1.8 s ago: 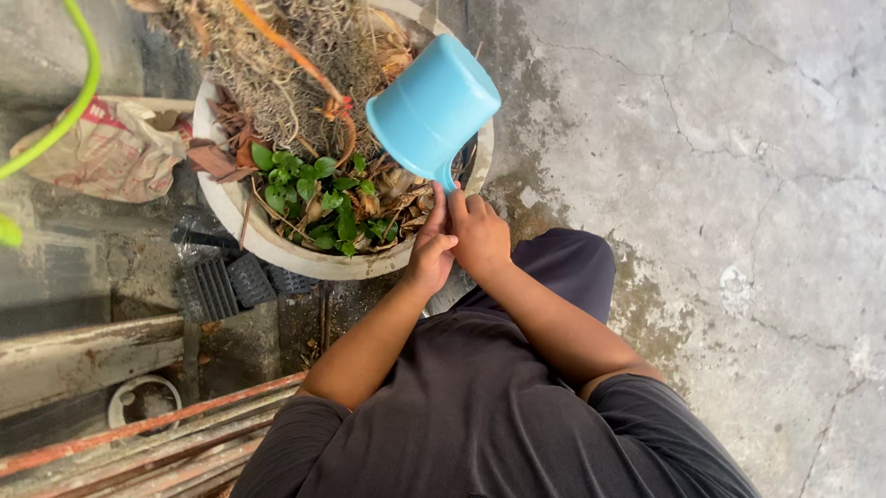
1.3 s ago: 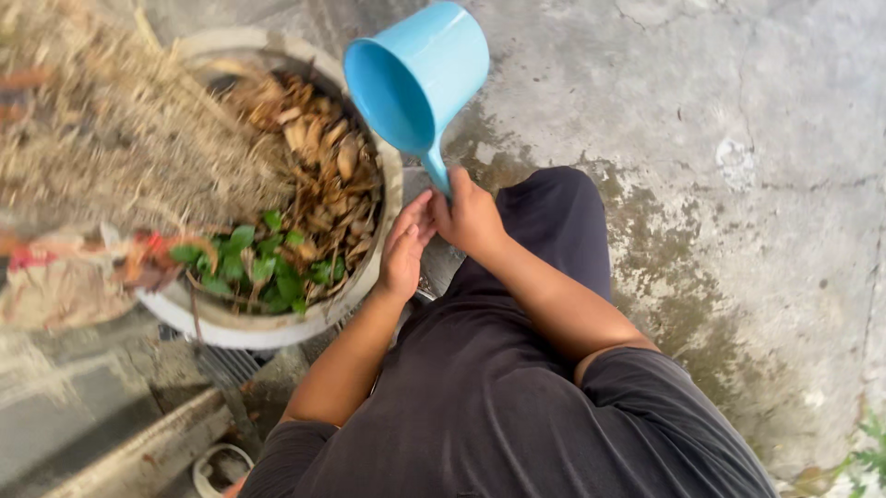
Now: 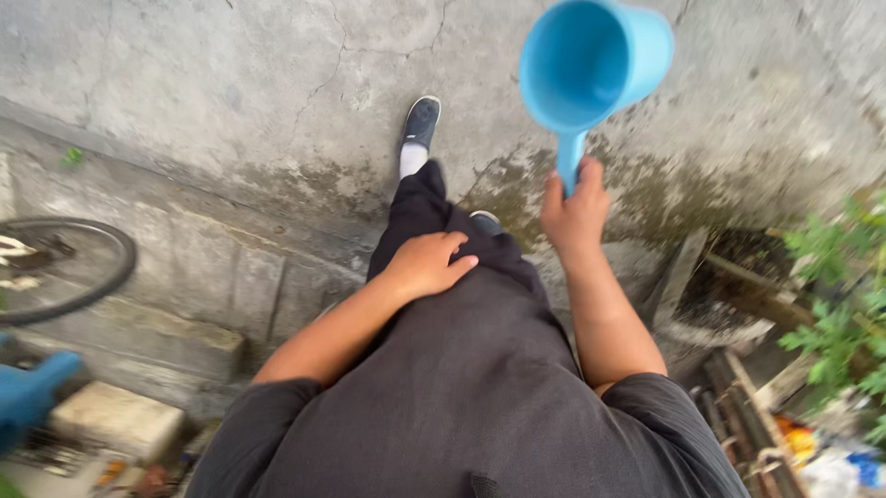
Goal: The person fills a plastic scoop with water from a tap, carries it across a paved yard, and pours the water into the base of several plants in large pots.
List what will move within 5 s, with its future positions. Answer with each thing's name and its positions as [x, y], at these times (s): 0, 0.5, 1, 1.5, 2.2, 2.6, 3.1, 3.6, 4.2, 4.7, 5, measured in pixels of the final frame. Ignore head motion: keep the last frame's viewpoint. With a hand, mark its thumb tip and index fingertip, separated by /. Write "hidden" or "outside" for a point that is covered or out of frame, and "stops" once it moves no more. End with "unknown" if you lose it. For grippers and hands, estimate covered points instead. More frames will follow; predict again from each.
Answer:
light blue plastic scoop: [591, 66] [651, 83] [779, 145] outside outside outside outside outside outside outside outside
left hand: [471, 261]/[461, 241] [408, 149]/[398, 141] [494, 120]/[478, 106] [507, 26]/[473, 9] outside outside outside outside outside outside outside
right hand: [555, 176]/[572, 167] [572, 164]/[588, 162] [690, 208]/[698, 210] [815, 104]/[821, 111] outside outside outside outside outside outside outside

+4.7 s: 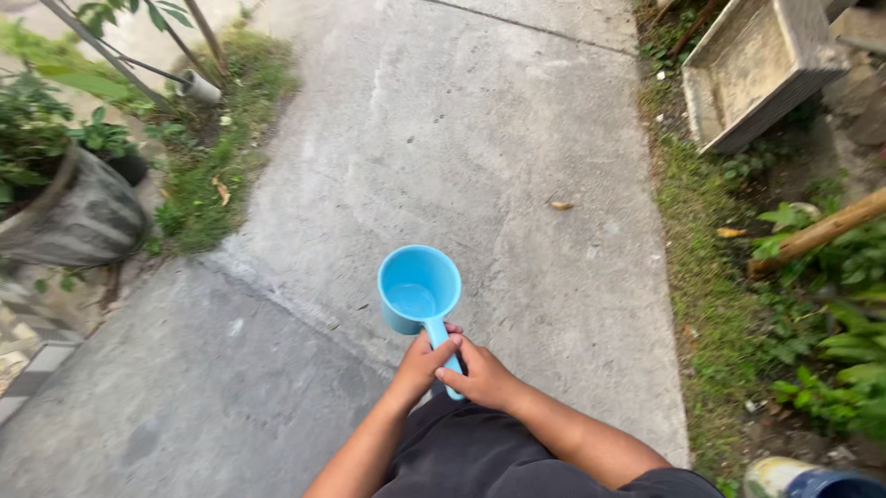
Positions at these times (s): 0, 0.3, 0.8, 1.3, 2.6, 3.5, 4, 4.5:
light blue plastic scoop: [419, 292] [425, 182] [421, 20] outside outside outside outside outside
left hand: [455, 342]/[454, 333] [452, 230]/[452, 226] [453, 59]/[457, 68] outside outside outside outside outside
right hand: [441, 373]/[442, 342] [438, 244]/[438, 229] [447, 54]/[442, 45] outside outside outside outside outside

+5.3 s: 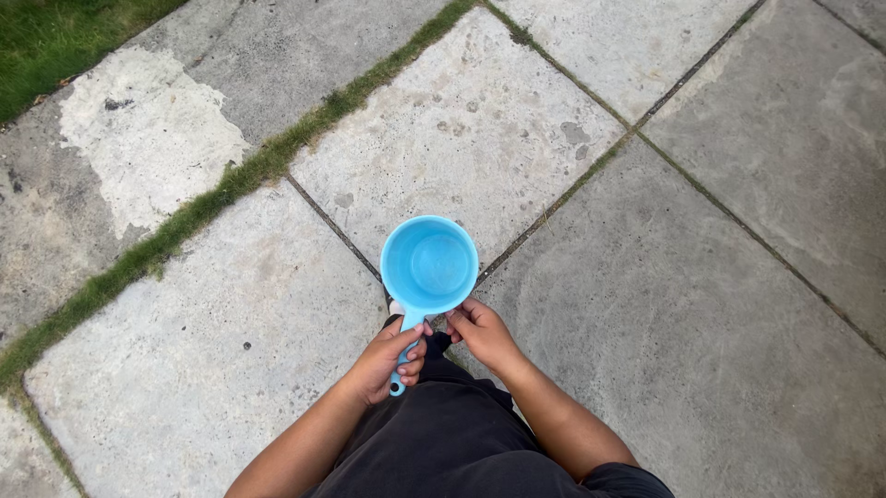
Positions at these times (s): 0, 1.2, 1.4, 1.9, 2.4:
light blue plastic scoop: [429, 268] outside outside outside outside
left hand: [419, 325]/[427, 332] outside outside outside outside
right hand: [450, 312]/[443, 313] outside outside outside outside

